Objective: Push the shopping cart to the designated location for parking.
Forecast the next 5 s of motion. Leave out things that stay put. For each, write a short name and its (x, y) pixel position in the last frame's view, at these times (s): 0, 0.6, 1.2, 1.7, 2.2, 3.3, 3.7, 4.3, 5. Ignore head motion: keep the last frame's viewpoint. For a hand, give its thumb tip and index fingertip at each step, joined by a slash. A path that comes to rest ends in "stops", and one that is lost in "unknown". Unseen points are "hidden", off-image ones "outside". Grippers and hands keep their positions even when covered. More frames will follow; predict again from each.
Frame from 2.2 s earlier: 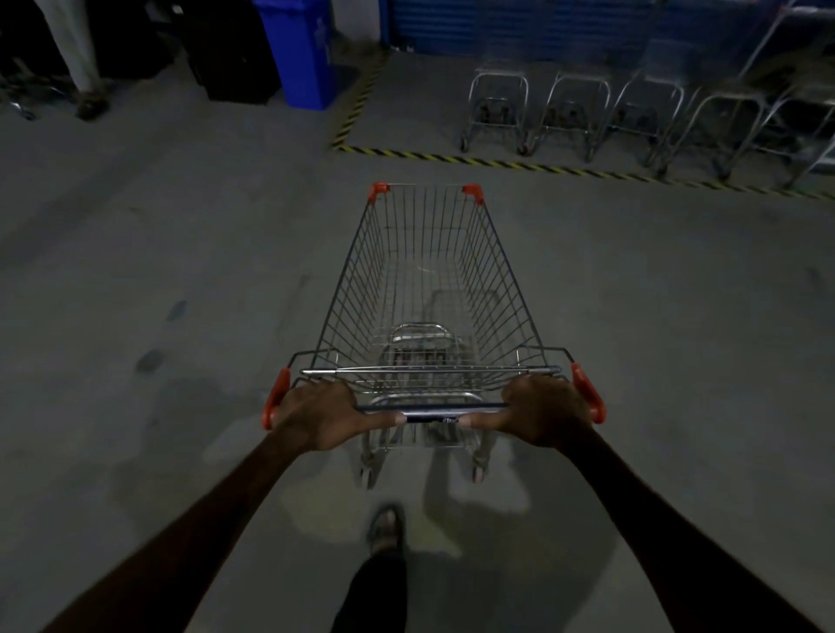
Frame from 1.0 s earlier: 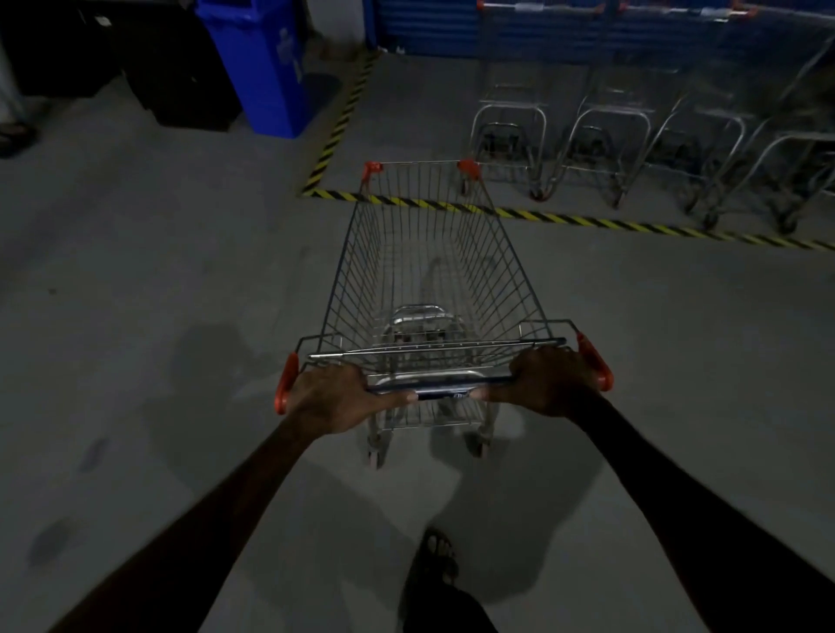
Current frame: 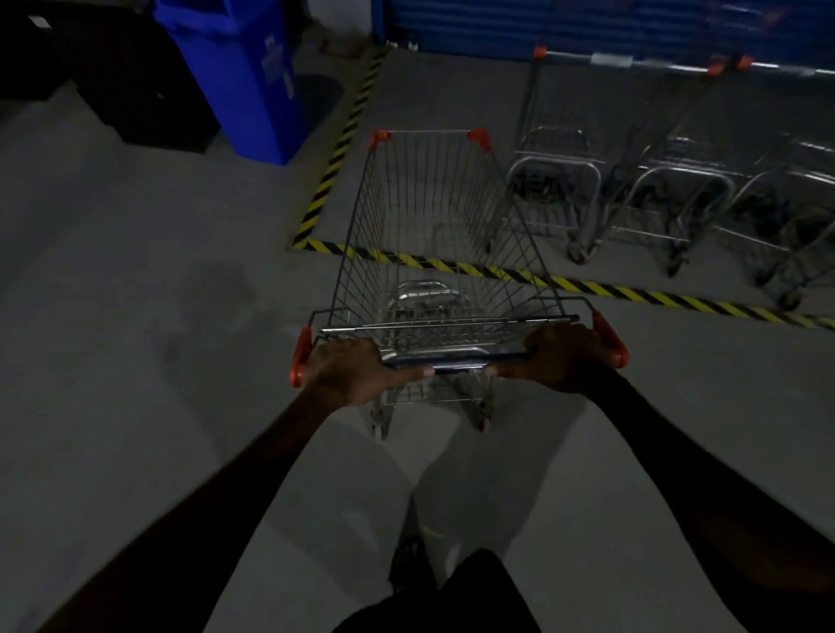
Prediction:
wire shopping cart with red corners: (438, 268) (430, 148) (433, 86) (430, 52) (432, 40) (433, 50) stops
left hand: (436, 366)/(380, 382) (426, 155)/(384, 183) (427, 67)/(392, 96) (419, 24)/(387, 47) (424, 12)/(393, 37) (464, 19)/(465, 20) (494, 28)/(498, 29) (575, 30)/(585, 22) (562, 39)/(568, 35)
right hand: (487, 370)/(536, 372) (460, 166)/(503, 171) (459, 75)/(494, 89) (448, 30)/(475, 50) (452, 14)/(475, 36) (514, 20)/(522, 25) (532, 42)/(545, 49) (609, 44)/(628, 56) (620, 59)/(637, 66)

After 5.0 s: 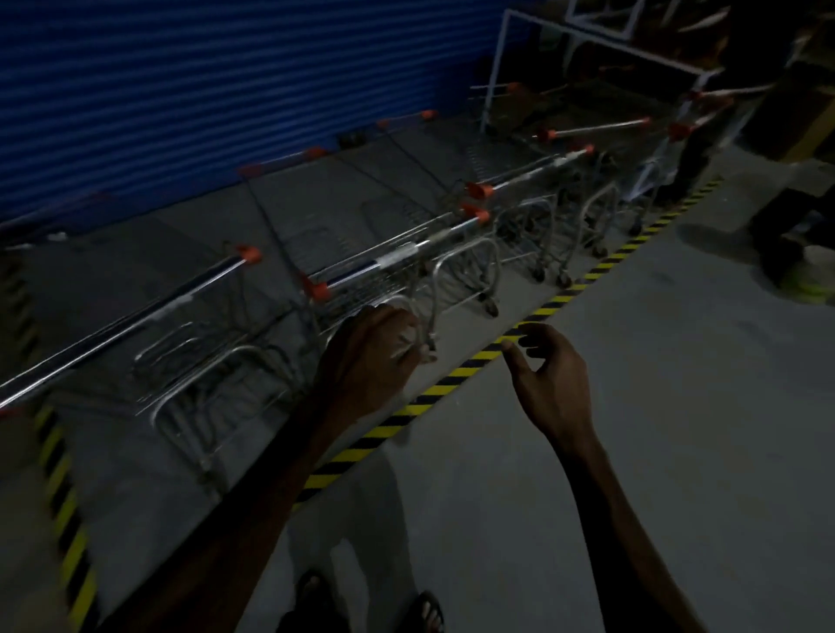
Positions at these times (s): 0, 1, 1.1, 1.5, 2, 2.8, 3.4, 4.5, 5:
wire shopping cart with red corners: (137, 313) (137, 313) (137, 313) (130, 294) (128, 297) (147, 379) (157, 448) (123, 430) (91, 361)
left hand: (417, 347)/(412, 330) (98, 389)/(98, 375) (86, 389)/(86, 381) (87, 355)/(78, 350) (123, 335)/(86, 356) (85, 524)/(39, 537) outside (63, 632)/outside (13, 488)/outside
right hand: (506, 339)/(519, 327) (206, 346)/(218, 325) (194, 338)/(206, 320) (172, 305)/(187, 289) (173, 306)/(224, 293) (159, 474)/(244, 438) (210, 606)/(288, 547) (147, 570)/(230, 507) (87, 439)/(177, 406)

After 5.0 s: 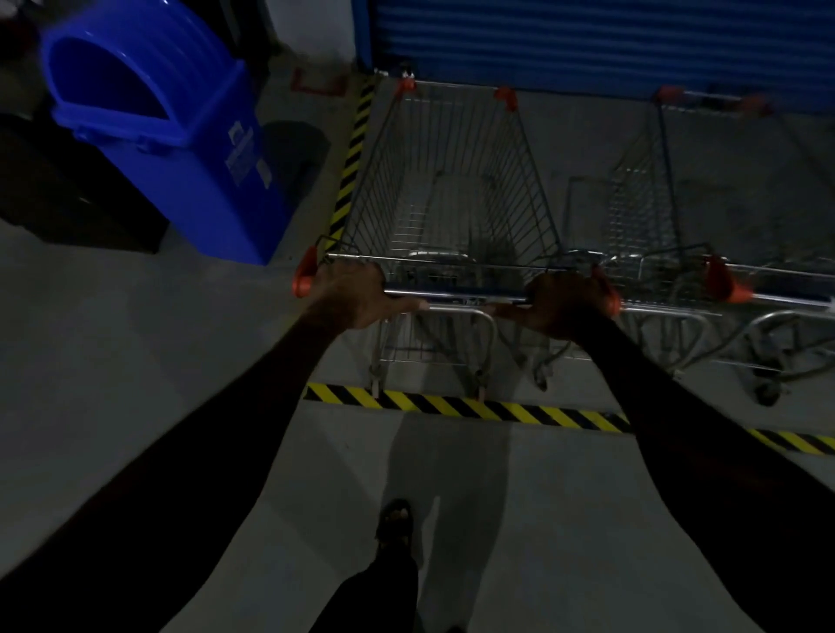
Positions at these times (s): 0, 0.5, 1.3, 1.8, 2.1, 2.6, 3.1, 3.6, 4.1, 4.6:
wire shopping cart with labelled handle: (737, 235) (737, 235) (737, 235) (737, 235) (737, 235) (737, 235) (754, 231) (778, 266) (777, 365) (774, 396)
left hand: (426, 305)/(369, 304) (426, 279)/(374, 276) (598, 386)/(574, 355) outside/(815, 494) outside outside outside/(787, 299) outside/(780, 370) outside/(781, 500) outside/(753, 558)
right hand: (490, 305)/(539, 316) (484, 282)/(532, 298) (673, 396)/(688, 375) outside outside outside outside outside outside outside

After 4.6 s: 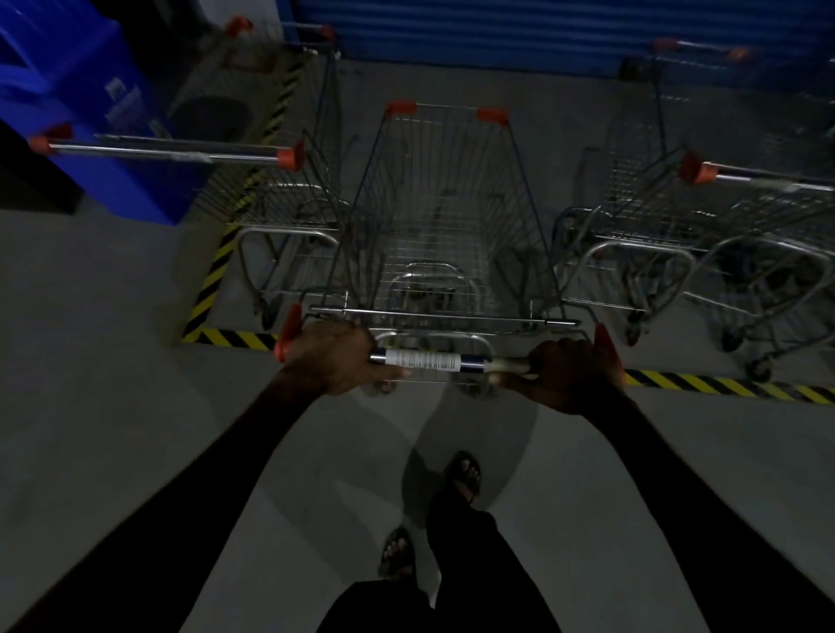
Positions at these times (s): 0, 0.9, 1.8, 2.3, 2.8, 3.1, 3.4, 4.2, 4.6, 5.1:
wire shopping cart with labelled handle: (444, 258) (449, 164) (437, 148) stops
left hand: (414, 370)/(361, 365) (426, 216)/(381, 220) (403, 185)/(365, 192) (401, 186)/(365, 192) (402, 180)/(375, 182) (401, 163)/(384, 158) (414, 181)/(402, 183) (626, 324)/(619, 311) (767, 372)/(754, 361) outside/(815, 280)
right hand: (493, 380)/(547, 387) (492, 217)/(537, 231) (460, 176)/(507, 203) (460, 182)/(495, 207) (464, 181)/(497, 210) (472, 154)/(494, 181) (486, 180)/(496, 179) (651, 337)/(671, 335) (789, 405)/(802, 410) outside

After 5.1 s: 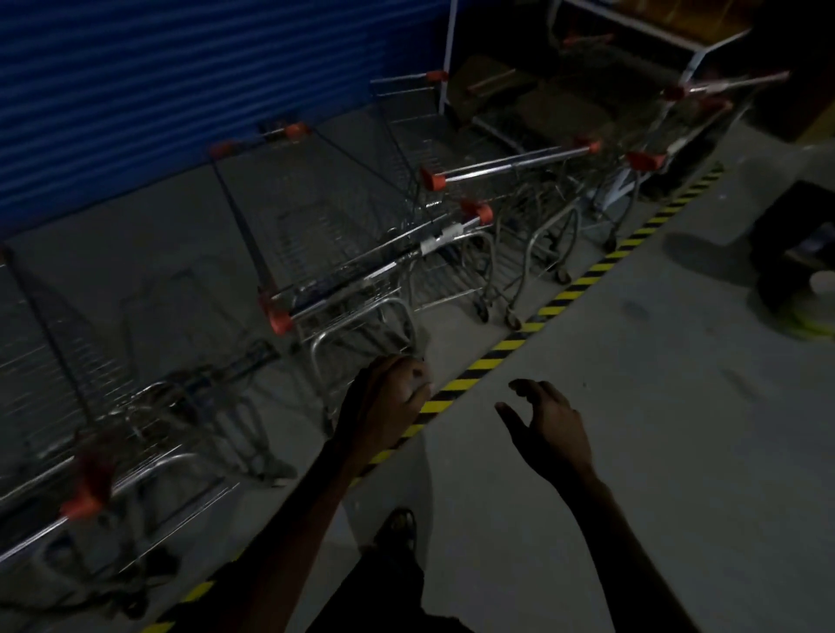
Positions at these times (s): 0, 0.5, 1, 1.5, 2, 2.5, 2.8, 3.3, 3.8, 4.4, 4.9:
wire shopping cart with taped handle: (326, 248) (327, 239) (328, 249) (355, 298) (357, 376) (311, 332) (290, 306) (276, 296) (275, 297) (270, 298) (253, 293)
left hand: (430, 382)/(424, 378) (370, 284)/(346, 282) (389, 296)/(349, 308) (446, 386)/(387, 425) (466, 561)/(384, 548) (375, 462)/(319, 495) (327, 404)/(279, 446) (293, 382)/(246, 417) (279, 385)/(231, 432) (275, 378)/(235, 403) (313, 374)/(295, 365)
right hand: (496, 400)/(511, 385) (427, 249)/(439, 240) (444, 263)/(453, 256) (494, 339)/(500, 327) (543, 495)/(545, 456) (435, 407)/(445, 377) (391, 355)/(424, 340) (359, 337)/(400, 330) (349, 338)/(377, 336) (342, 324)/(374, 323) (360, 300)/(376, 302)

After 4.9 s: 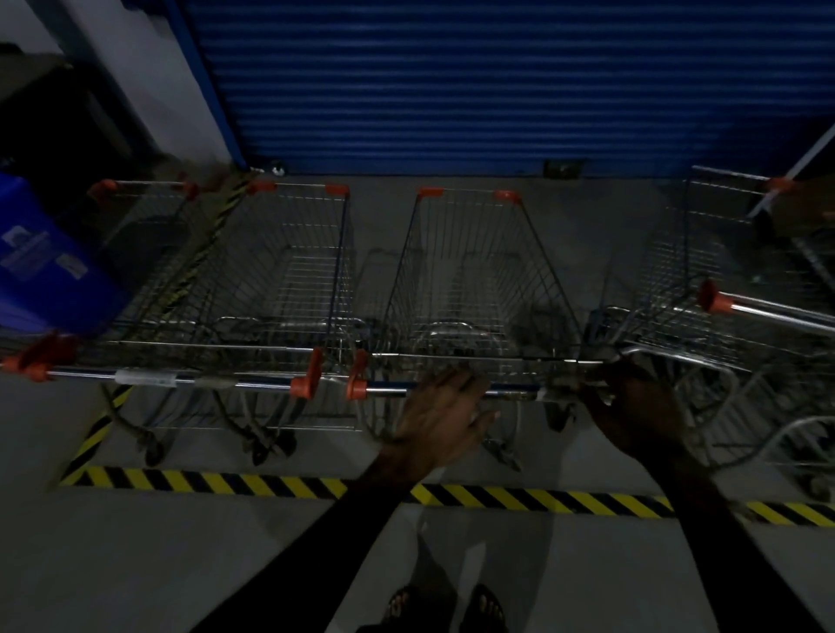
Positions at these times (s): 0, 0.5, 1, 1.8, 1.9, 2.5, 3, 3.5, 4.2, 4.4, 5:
wire shopping cart missing one red corner: (744, 287) (744, 287) (744, 287) (730, 275) (724, 278) (720, 314) (745, 356) (783, 419) (763, 430) (729, 392) (664, 323)
left hand: (494, 411)/(482, 391) (610, 476)/(600, 451) outside outside/(796, 313) (828, 327)/(762, 314) outside/(794, 375) outside outside outside outside outside/(745, 451)
right hand: (574, 376)/(582, 383) (693, 507)/(714, 496) outside outside outside outside outside outside outside outside outside

